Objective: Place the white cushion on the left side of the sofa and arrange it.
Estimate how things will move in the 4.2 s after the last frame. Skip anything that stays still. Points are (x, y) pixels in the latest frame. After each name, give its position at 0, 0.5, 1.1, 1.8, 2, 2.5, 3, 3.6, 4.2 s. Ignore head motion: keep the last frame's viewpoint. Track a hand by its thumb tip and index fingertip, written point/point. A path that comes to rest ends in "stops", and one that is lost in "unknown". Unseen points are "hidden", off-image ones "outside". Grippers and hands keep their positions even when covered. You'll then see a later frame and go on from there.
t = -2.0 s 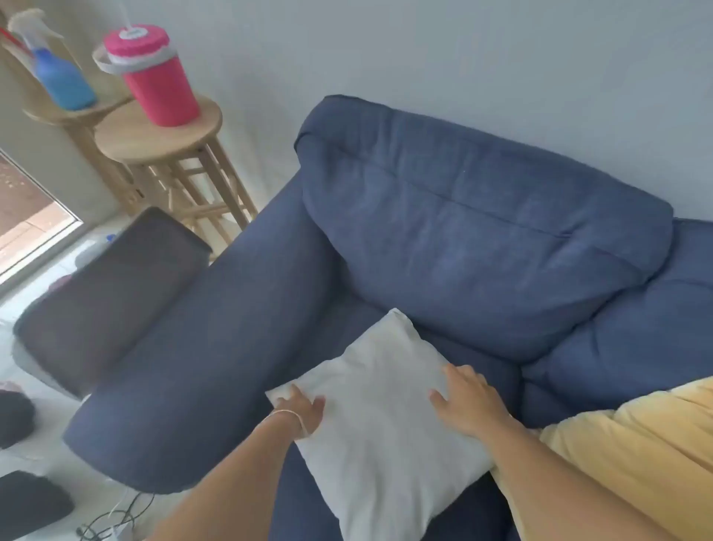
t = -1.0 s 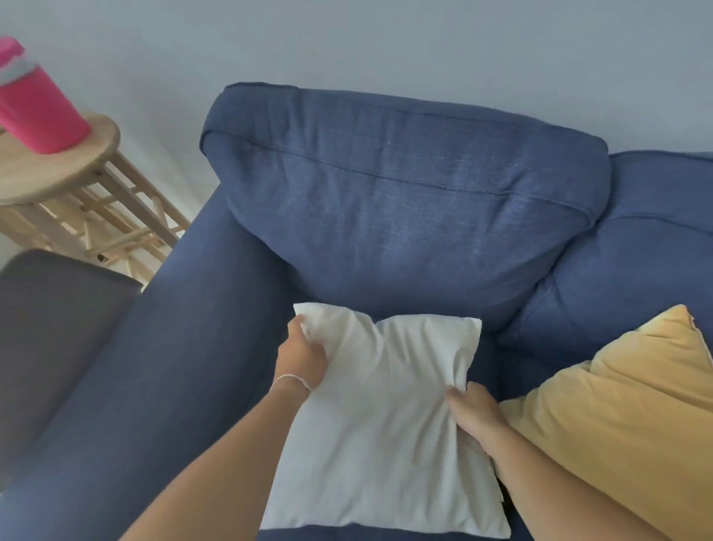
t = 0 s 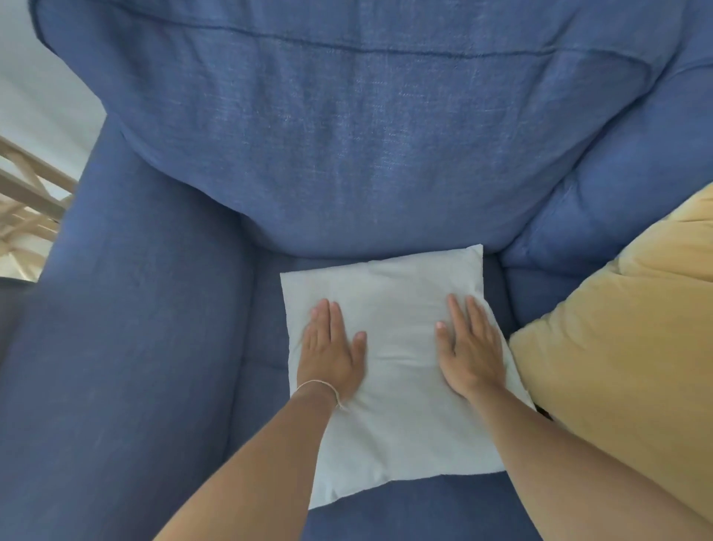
white cushion: (399, 370) (398, 373) (403, 380) (404, 381) (389, 325) (386, 222) (384, 226) (379, 230) (358, 244)
left hand: (356, 332)/(329, 303) (323, 310)/(308, 291) (349, 472)/(331, 346) (301, 278)/(304, 310) (267, 238)/(279, 259) (237, 103)/(256, 134) (267, 208)/(250, 206) (287, 322)/(280, 320) (407, 342)/(403, 348)
right hand: (442, 324)/(452, 297) (433, 283)/(439, 265) (472, 448)/(469, 336) (463, 257)/(465, 280) (494, 225)/(478, 247) (550, 86)/(523, 129) (556, 186)/(534, 183) (481, 312)/(479, 322) (579, 308)/(567, 298)

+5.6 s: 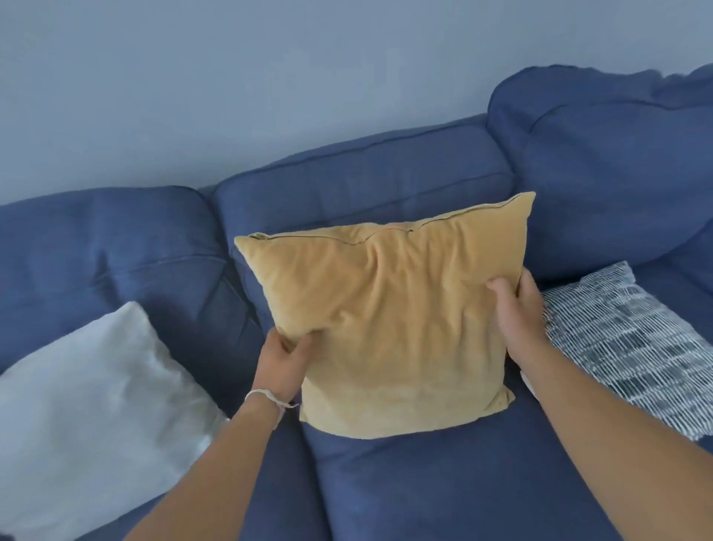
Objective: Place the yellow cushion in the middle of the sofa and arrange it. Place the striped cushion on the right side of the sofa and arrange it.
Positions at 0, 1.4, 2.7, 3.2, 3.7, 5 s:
yellow cushion: (396, 323) (384, 322) (392, 315) (371, 335) stops
black and white striped cushion: (629, 351) (629, 351) (629, 351) (629, 351) (629, 351) (693, 237)
left hand: (321, 331)/(305, 327) (340, 442)/(335, 449) (262, 248)/(272, 265) unknown
right hand: (492, 281)/(495, 266) (511, 380)/(506, 382) (505, 202)/(515, 224) (533, 236)/(510, 252) (667, 366)/(663, 359) outside

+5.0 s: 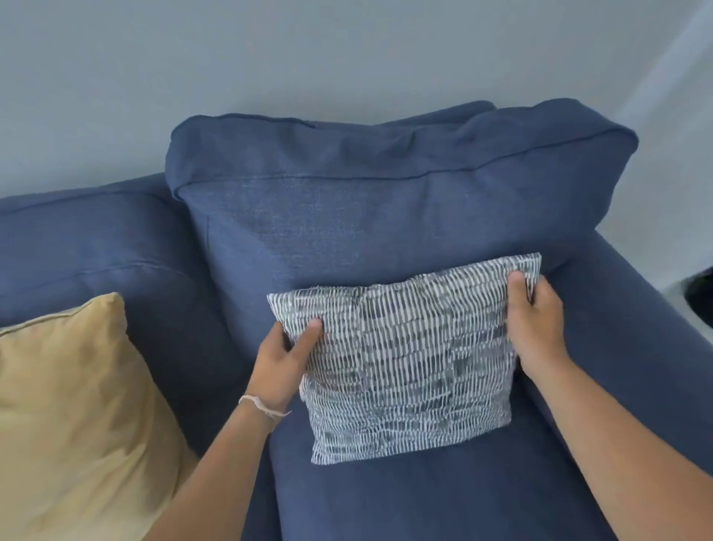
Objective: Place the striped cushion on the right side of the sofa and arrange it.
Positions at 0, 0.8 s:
left hand: (315, 318)/(316, 321) (326, 468)/(324, 456)
right hand: (517, 274)/(504, 287) (501, 421)/(500, 427)

